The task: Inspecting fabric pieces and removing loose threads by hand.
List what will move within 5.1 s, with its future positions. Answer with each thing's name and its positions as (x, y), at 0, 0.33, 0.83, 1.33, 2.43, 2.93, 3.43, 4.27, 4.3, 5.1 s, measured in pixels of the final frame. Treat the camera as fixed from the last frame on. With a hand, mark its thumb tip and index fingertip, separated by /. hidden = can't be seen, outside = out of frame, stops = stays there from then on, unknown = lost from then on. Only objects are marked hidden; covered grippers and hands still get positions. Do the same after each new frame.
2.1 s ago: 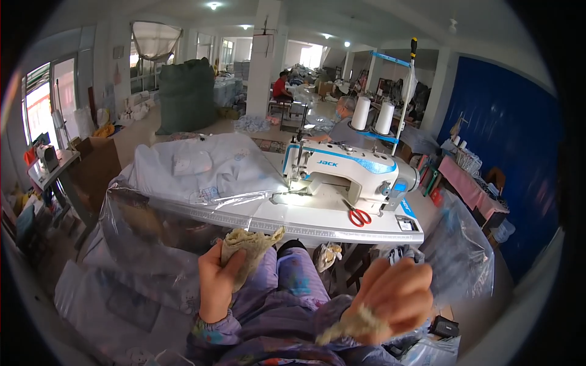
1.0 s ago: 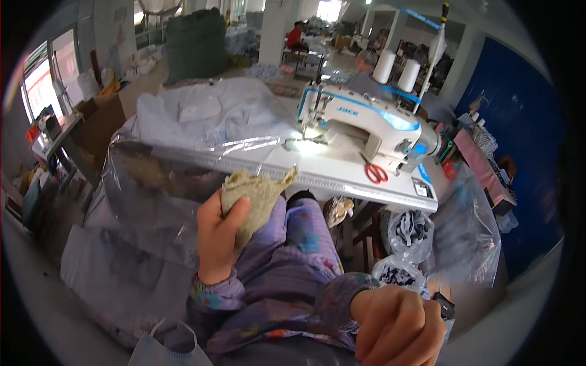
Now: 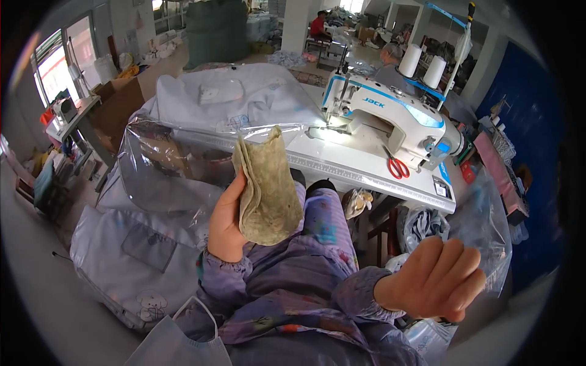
folded green flatbread: (268, 190) (269, 191) (271, 183) (284, 184) (290, 196) (290, 192) (285, 190) (279, 188) (279, 189) (275, 187)
small green flatbread piece: hidden hidden hidden hidden hidden hidden (327, 177) (367, 184) (366, 186) (368, 197)
left hand: (241, 174)/(259, 163) (242, 183)/(261, 160) (263, 178)/(272, 167) (283, 194)/(280, 180) (297, 200)/(296, 193) (287, 194)/(294, 183) (280, 190)/(289, 175) (263, 183)/(272, 168) stops
right hand: (439, 326)/(443, 311) (425, 209)/(420, 206) (381, 198)/(380, 190) (304, 200)/(315, 184) (305, 192)/(311, 187) (326, 177)/(333, 176) (330, 184)/(337, 181) (377, 186)/(381, 176) (377, 188)/(380, 179) (379, 201)/(379, 197)

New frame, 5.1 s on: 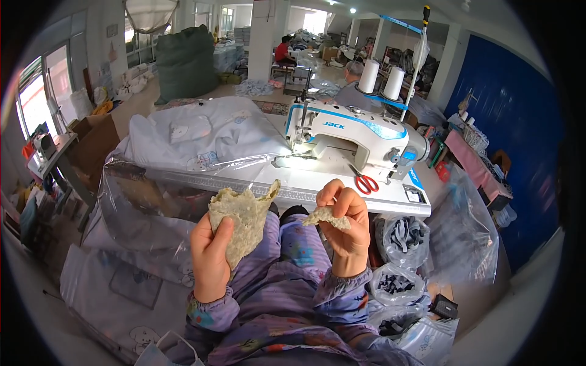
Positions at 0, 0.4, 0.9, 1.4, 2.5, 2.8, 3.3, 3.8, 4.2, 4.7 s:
folded green flatbread: (241, 219) (240, 220) (243, 221) (242, 222) (235, 219) (236, 216) (242, 220) (252, 221) (253, 222) (253, 226)
small green flatbread piece: (327, 218) (340, 277) hidden hidden (323, 356) (301, 362) hidden hidden hidden hidden
left hand: (228, 218)/(235, 203) (229, 219)/(235, 203) (229, 220)/(235, 206) (226, 220)/(233, 206) (219, 212)/(230, 198) (224, 213)/(235, 200) (234, 220)/(240, 209) (247, 227)/(247, 214) (251, 230)/(251, 213) (256, 232)/(255, 217)
right hand: (337, 219)/(338, 216) (362, 273)/(357, 270) outside outside (343, 347)/(343, 342) (334, 365)/(341, 359) outside (316, 275)/(332, 269) (277, 227)/(286, 206) (271, 226)/(274, 217)

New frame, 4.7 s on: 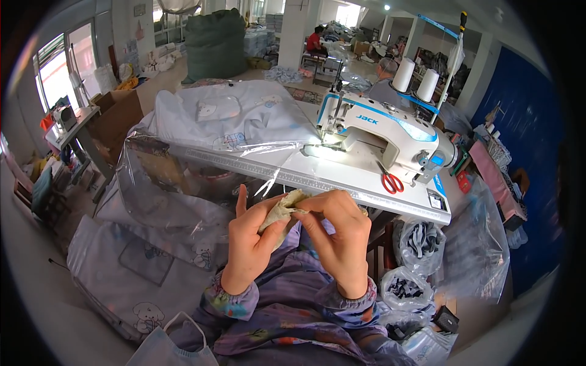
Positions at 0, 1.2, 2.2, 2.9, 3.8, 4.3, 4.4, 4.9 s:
folded green flatbread: (282, 213) (268, 204) (271, 207) (270, 160) (263, 145) stops
small green flatbread piece: hidden (383, 197) (378, 219) (329, 151) (314, 140) (314, 134) (319, 128) (314, 103)
left hand: (284, 219)/(285, 204) (261, 201)/(269, 188) (262, 205)/(269, 190) (263, 157)/(268, 151) (259, 143)/(265, 143) stops
right hand: (302, 215)/(307, 206) (389, 193)/(391, 190) (373, 220)/(384, 213) (328, 150)/(333, 148) (313, 139)/(316, 139) (313, 136)/(317, 131) (316, 130)/(322, 126) (324, 103)/(324, 105)

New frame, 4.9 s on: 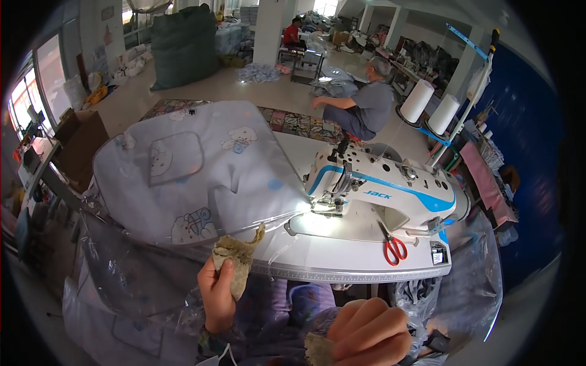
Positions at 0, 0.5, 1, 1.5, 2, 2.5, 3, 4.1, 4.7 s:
folded green flatbread: (234, 260) (234, 263) (238, 265) (237, 268) (240, 279) (239, 286) (229, 303) (239, 362) (238, 363)
small green flatbread piece: (319, 350) (322, 365) (340, 344) (354, 324) (366, 353) (388, 361) outside hidden outside
left hand: (228, 260)/(235, 250) (228, 263)/(235, 253) (232, 266)/(237, 253) (230, 269)/(236, 256) (232, 280)/(238, 266) (213, 272)/(225, 258) (203, 298)/(214, 279) (214, 360)/(224, 345) (214, 363)/(224, 346)
right hand: outside outside outside (330, 321)/(355, 314) (348, 357)/(365, 339) (376, 363)/(392, 353) outside unknown

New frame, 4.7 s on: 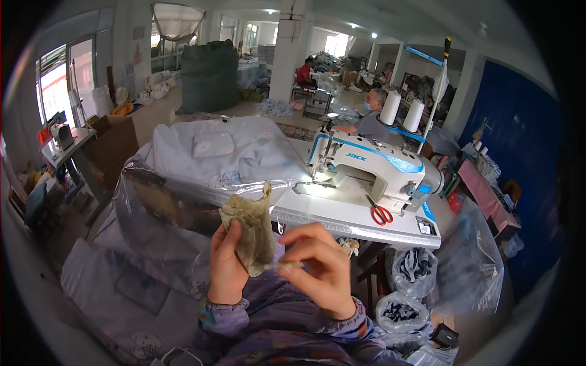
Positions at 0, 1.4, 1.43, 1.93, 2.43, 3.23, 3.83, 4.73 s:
folded green flatbread: (251, 231) (247, 231) (250, 231) (250, 231) (251, 236) (256, 237) stops
small green flatbread piece: (282, 266) (338, 332) (342, 340) (313, 365) (325, 363) hidden hidden hidden
right hand: (279, 275)/(284, 265) (326, 329)/(340, 314) (336, 342)/(348, 324) outside/(350, 358) (336, 363)/(337, 351) outside outside (313, 286)/(322, 279)

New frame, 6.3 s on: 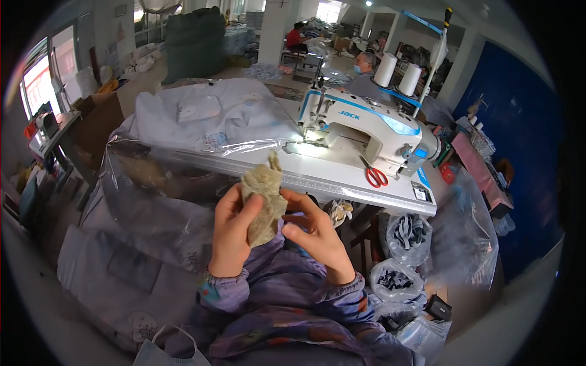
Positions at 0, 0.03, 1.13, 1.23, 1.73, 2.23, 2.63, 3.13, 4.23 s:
folded green flatbread: (264, 201) (265, 201) (296, 196) (294, 197) (290, 196) (285, 194) (296, 199) (295, 209) (274, 202)
left hand: (258, 195)/(262, 184) (261, 196)/(264, 186) (274, 201)/(277, 197) (274, 202)/(277, 197) (285, 209)/(286, 197) (281, 208)/(280, 202) (282, 210)/(276, 199) (282, 215)/(279, 204) (270, 209)/(270, 202)
right hand: (282, 228)/(282, 194) (280, 229)/(281, 194) (299, 211)/(295, 192) (295, 211)/(293, 192) (285, 215)/(295, 200) (298, 215)/(309, 196) (319, 210)/(327, 199) (314, 219)/(317, 210) (401, 263)/(402, 264)

